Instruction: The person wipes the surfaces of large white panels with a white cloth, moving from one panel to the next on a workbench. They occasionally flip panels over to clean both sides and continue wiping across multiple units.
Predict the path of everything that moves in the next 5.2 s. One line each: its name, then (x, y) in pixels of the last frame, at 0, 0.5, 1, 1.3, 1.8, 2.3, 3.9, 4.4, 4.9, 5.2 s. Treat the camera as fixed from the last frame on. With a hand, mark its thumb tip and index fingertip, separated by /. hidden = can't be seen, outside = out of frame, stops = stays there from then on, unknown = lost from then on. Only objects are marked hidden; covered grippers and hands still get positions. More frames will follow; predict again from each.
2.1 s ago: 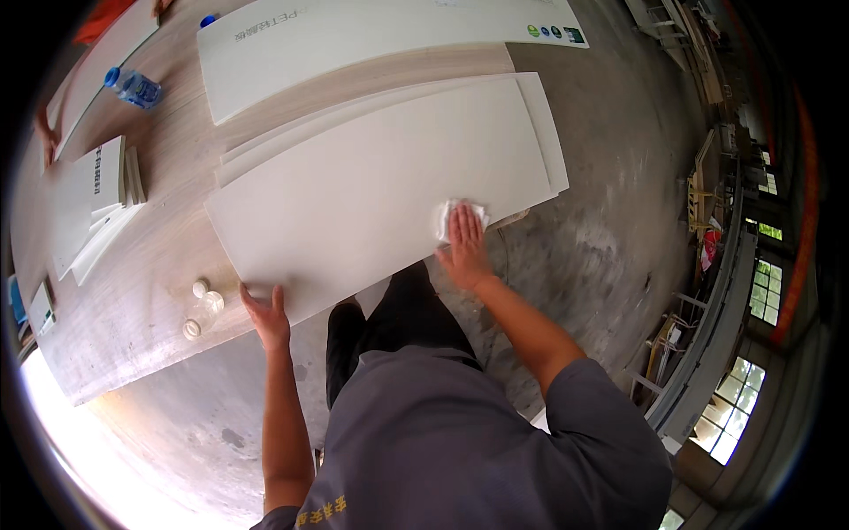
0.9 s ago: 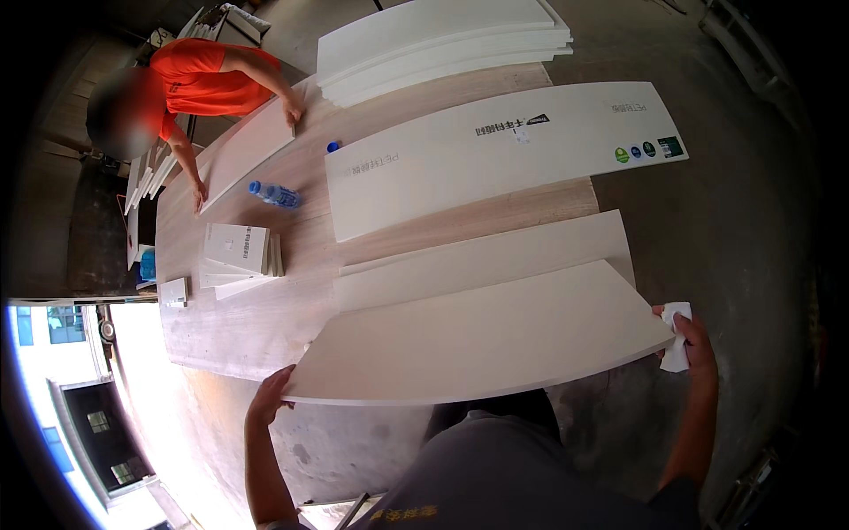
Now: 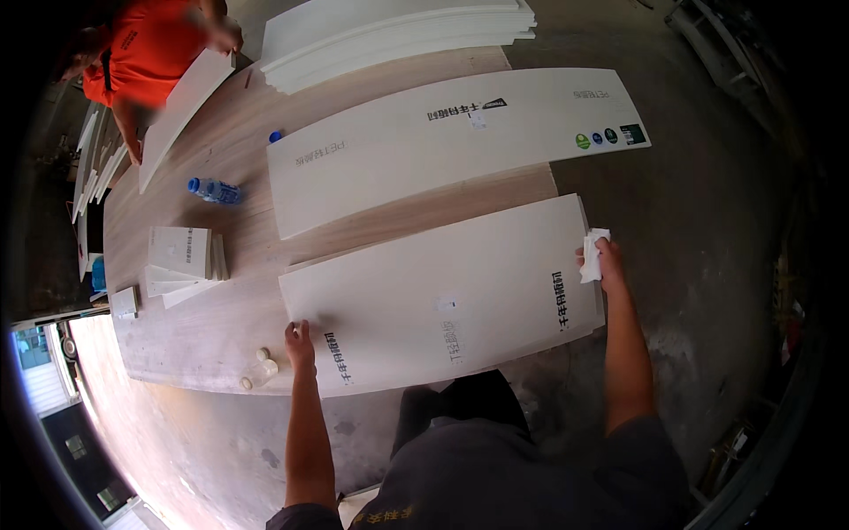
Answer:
white wiping cloth: (593, 256) (579, 215) (531, 220) (461, 239) (305, 270) (338, 358) (468, 338) (604, 276) (620, 262) (588, 155)
large white panel with two bold black logos: (444, 298) (444, 294) (444, 294) (444, 294) (444, 294) (444, 294) (444, 294) (460, 304) (463, 284) (432, 152)
left hand: (302, 321)/(293, 322) (356, 369)/(322, 341) (361, 375)/(329, 344) (343, 392)/(321, 371) (348, 376)/(349, 379) (333, 384)/(337, 377) (332, 335)/(322, 312) (356, 383)/(343, 376) (327, 348)/(333, 360) (299, 213)/(298, 232)
right hand: (594, 243)/(586, 237) (525, 225)/(557, 205) (501, 226)/(535, 205) (438, 251)/(462, 219) (293, 291)/(294, 254) (341, 384)/(329, 353) (454, 356)/(463, 324) (594, 277)/(615, 271) (622, 246)/(620, 256) (588, 143)/(591, 160)

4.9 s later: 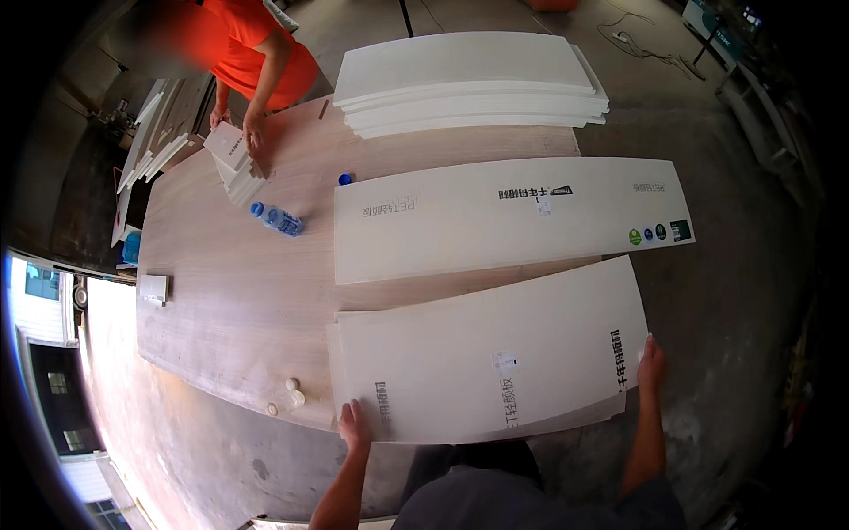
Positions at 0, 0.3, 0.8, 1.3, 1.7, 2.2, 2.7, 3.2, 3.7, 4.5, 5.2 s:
white wiping cloth: (646, 348) (632, 243) (641, 292) (441, 326) (601, 295) (341, 315) (340, 317) (348, 413) (348, 386) (355, 423) (469, 424)
large white panel with two bold black logos: (499, 359) (489, 226) (482, 221) stops
left hand: (354, 397)/(358, 408) (348, 262)/(343, 279) (368, 317)/(349, 292) (355, 434)/(338, 418) (346, 439)/(352, 441) (363, 433)/(369, 432) (369, 432)/(376, 431) (368, 431)/(374, 429) (340, 429)/(369, 426) (334, 427)/(361, 425) (395, 388)/(379, 363)
right hand: (650, 335)/(647, 342) (634, 231)/(634, 247) (649, 269)/(641, 279) (434, 339)/(456, 307) (576, 293)/(609, 284) (338, 329)/(345, 294) (332, 335)/(339, 302) (344, 420)/(336, 387) (343, 395)/(338, 364) (357, 442)/(350, 414) (450, 431)/(480, 407)

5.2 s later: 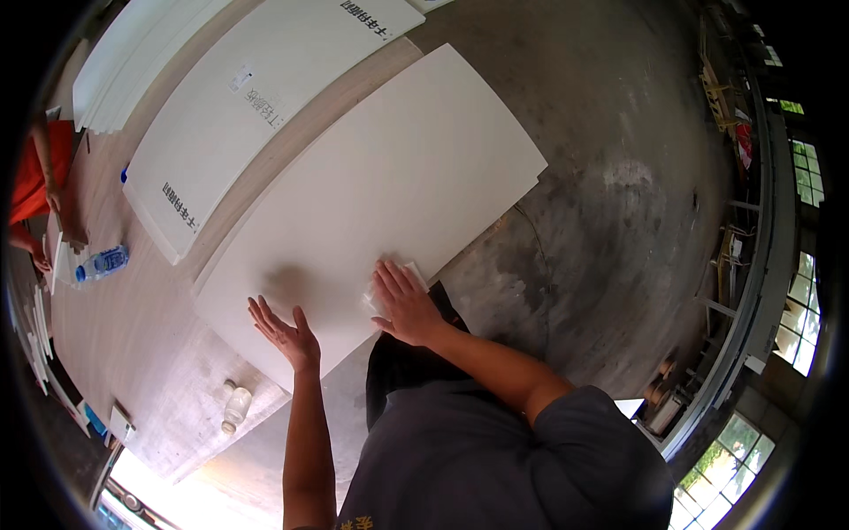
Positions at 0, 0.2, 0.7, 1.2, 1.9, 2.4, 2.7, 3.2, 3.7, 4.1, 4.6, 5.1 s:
white wiping cloth: (393, 288) (523, 162) (510, 134) (483, 77) (340, 134) (361, 131) (278, 320) (213, 334) (218, 293) (208, 314) (284, 201) (380, 103)
small clear plastic bottle: (236, 409) (236, 409) (236, 409) (236, 409) (236, 409) (236, 409) (236, 413) (221, 390) (220, 345) (198, 367) (215, 365) (209, 366)
left hand: (296, 311)/(261, 299) (303, 278)/(267, 263) (308, 289)/(269, 274) (315, 287)/(275, 272) (328, 366)/(291, 358) (271, 411)/(264, 430) (250, 392)/(237, 400) (269, 359)/(232, 352) (256, 328)/(230, 315) (227, 339)/(202, 342) (236, 357)/(219, 373) (310, 334)/(264, 346)
right hand: (381, 310)/(388, 263) (499, 173)/(534, 155) (486, 135)/(522, 118) (463, 71)/(498, 59) (325, 148)/(340, 103) (362, 126)/(349, 120) (274, 266)/(251, 291) (218, 356)/(199, 326) (218, 318)/(214, 293) (199, 295)/(193, 302) (272, 230)/(269, 182) (364, 102)/(395, 63)

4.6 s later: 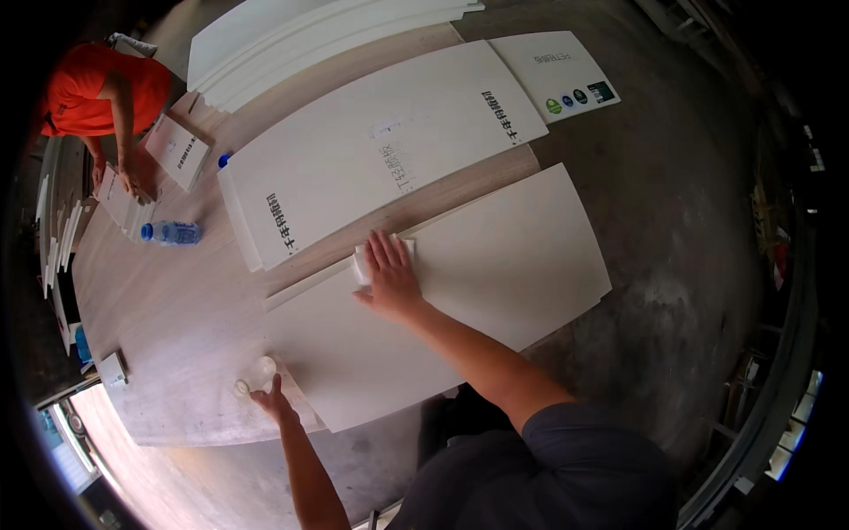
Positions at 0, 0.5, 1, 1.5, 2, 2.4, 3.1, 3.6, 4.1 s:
white wiping cloth: (379, 261) (484, 198) (497, 189) (376, 256) (334, 397) (336, 409) (522, 299) (606, 276) (682, 291)
large white panel with central black logo: (444, 298) (444, 298) (444, 298) (444, 298) (444, 298) (444, 298) (444, 298) (441, 300) (475, 350)
left hand: (276, 377)/(251, 384) (359, 381)/(311, 378) (347, 400)/(306, 395) (348, 425)/(351, 424) (349, 417)/(354, 414) (334, 424)/(355, 409) (326, 429)/(327, 420) (336, 422)/(324, 416) (276, 458)/(276, 439)
right hand: (360, 283)/(371, 239) (471, 192)/(505, 163) (482, 201)/(507, 170) (359, 282)/(362, 238) (340, 410)/(314, 381) (328, 400)/(304, 372) (507, 317)/(524, 285) (602, 261)/(602, 263) (683, 268)/(671, 267)

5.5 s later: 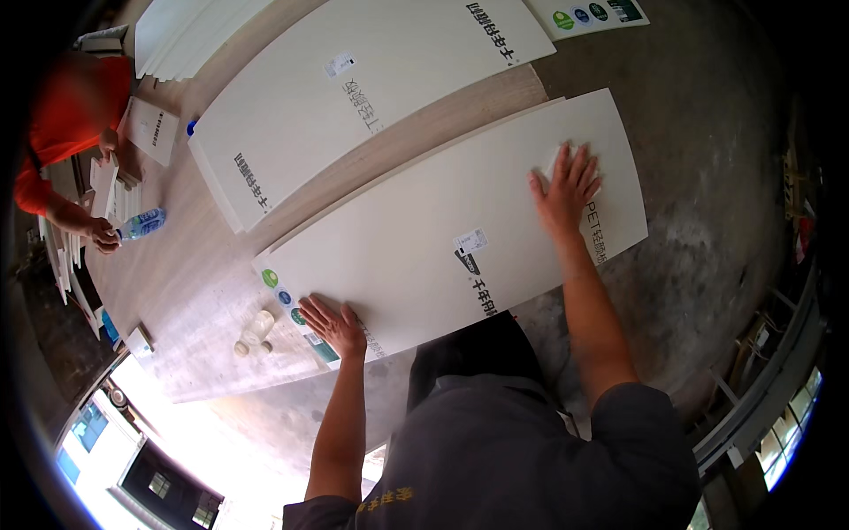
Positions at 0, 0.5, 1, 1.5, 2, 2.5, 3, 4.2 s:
white wiping cloth: (565, 171) (564, 113) (555, 114) (638, 226) (526, 275) (566, 223) (636, 181) (622, 189)
large white panel with central black logo: (458, 232) (458, 232) (458, 232) (458, 232) (458, 232) (457, 228) (472, 232) (343, 83)
large white panel with green badges: (323, 198) (323, 198) (323, 198) (323, 198) (323, 198) (323, 198) (323, 198) (446, 246)
left hand: (344, 304)/(309, 298) (344, 304)/(307, 298) (336, 309)/(301, 303) (330, 303)/(296, 297) (343, 299)/(308, 291) (367, 345)/(347, 338) (367, 344)/(373, 345) (338, 334)/(312, 340)
right hand: (527, 177)/(558, 145) (500, 124)/(535, 97) (529, 107)/(569, 86) (610, 223)/(645, 220) (500, 289)/(528, 259) (567, 235)/(572, 211) (642, 170)/(640, 179) (624, 164)/(613, 174)

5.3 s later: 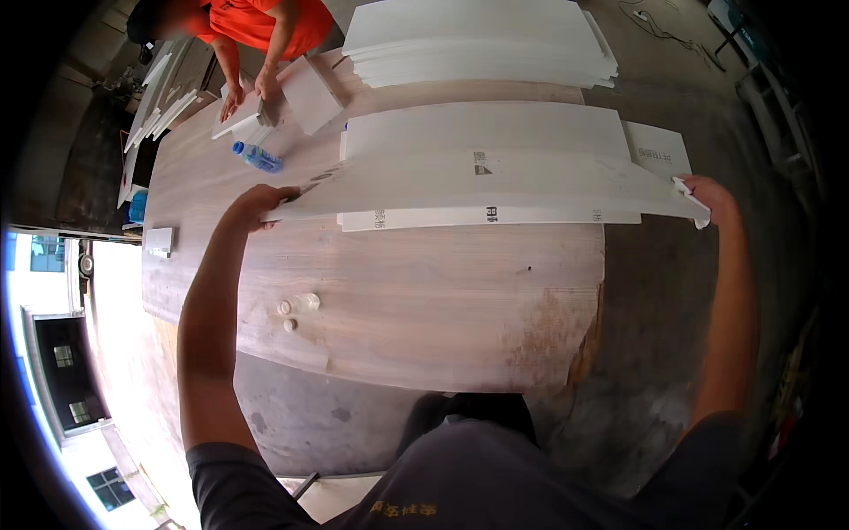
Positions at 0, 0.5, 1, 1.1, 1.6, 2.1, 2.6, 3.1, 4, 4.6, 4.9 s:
white wiping cloth: (692, 203) (700, 117) (646, 84) (590, 79) (540, 77) (710, 122) (577, 282) (585, 250) (344, 307) (376, 324) (487, 336)
large white panel with green badges: (484, 183) (492, 110) (484, 101) (484, 103) (480, 105) (492, 111) (488, 190) (478, 161) stops
small clear plastic bottle: (300, 305) (300, 305) (300, 305) (300, 305) (300, 305) (300, 305) (300, 305) (300, 305) (300, 305) (350, 304) (472, 307)
white bottle cap: (289, 325) (289, 325) (289, 325) (289, 325) (289, 325) (289, 325) (289, 325) (289, 325) (293, 324) (314, 313) (412, 269)
left hand: (291, 189)/(284, 209) (259, 90)/(275, 121) (257, 89)/(276, 109) (257, 90)/(273, 105) (256, 97)/(275, 112) (256, 110)/(282, 128) (354, 251)/(361, 248) (379, 217)/(387, 220) (310, 323)/(296, 313) (328, 310)/(322, 303) (427, 268)/(421, 265)
right hand: (675, 180)/(669, 189) (685, 76)/(682, 97) (659, 66)/(656, 62) (579, 49)/(584, 62) (526, 47)/(546, 68) (715, 107)/(705, 112) (607, 249)/(596, 252) (590, 213)/(580, 221) (333, 316)/(330, 292) (358, 312)/(355, 288) (469, 317)/(477, 293)

